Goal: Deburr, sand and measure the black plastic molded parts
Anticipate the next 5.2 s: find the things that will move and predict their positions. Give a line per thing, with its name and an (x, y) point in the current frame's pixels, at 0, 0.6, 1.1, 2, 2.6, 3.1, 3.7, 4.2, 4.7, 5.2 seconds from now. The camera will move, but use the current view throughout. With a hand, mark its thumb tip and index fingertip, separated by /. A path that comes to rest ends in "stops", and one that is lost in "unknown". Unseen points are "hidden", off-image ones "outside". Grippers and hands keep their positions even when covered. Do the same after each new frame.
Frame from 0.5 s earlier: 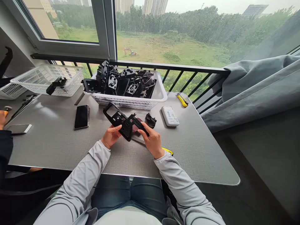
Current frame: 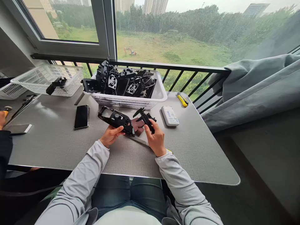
black plastic molded frame with window opening: (116, 119) (110, 124) (111, 128) (111, 128) (116, 132) (130, 140) (130, 137) (129, 130) (130, 132) (126, 130)
black caliper: (147, 122) (140, 124) (140, 125) (141, 125) (143, 132) (144, 129) (141, 121) (141, 124) (140, 125) (153, 121)
left hand: (124, 127)/(125, 123) (128, 126)/(129, 125) (130, 128)/(132, 127) (130, 128)/(131, 128) (133, 131)/(133, 129) unknown
right hand: (145, 126)/(146, 119) (139, 128)/(140, 122) (138, 128)/(138, 122) (139, 128)/(138, 123) (142, 125)/(138, 122) (146, 124)/(140, 122) (140, 125)/(139, 121) (139, 128)/(140, 121) (139, 128)/(138, 121) (150, 125)/(153, 118)

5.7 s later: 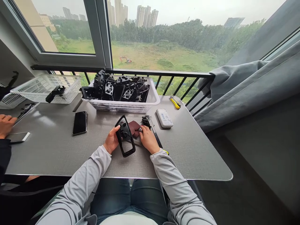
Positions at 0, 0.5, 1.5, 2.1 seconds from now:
black plastic molded frame with window opening: (125, 135) (125, 135) (125, 140) (132, 143)
small red deburring tool: (142, 130) (141, 131) (132, 134) (137, 132)
left hand: (120, 126)/(123, 126) (121, 126)/(123, 126) (128, 132)/(126, 131) (136, 135)/(134, 131)
right hand: (141, 132)/(139, 126) (141, 131)/(140, 130) (133, 133)/(130, 134) (136, 136)/(136, 128)

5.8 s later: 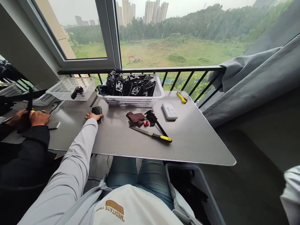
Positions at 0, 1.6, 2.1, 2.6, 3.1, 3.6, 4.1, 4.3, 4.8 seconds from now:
left hand: (104, 116)/(93, 114) (95, 107)/(100, 109) (93, 108)/(99, 109) (91, 108)/(98, 109) (91, 108)/(100, 109) (91, 109)/(100, 109) (90, 109)/(100, 109) (91, 109)/(98, 110) (91, 109)/(97, 110)

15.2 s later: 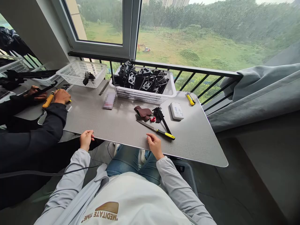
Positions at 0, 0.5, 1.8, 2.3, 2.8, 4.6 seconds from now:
right hand: (148, 136)/(145, 135) (148, 136)/(145, 135) (148, 137)/(145, 136) (145, 131)/(141, 131) (149, 91)/(148, 88) unknown

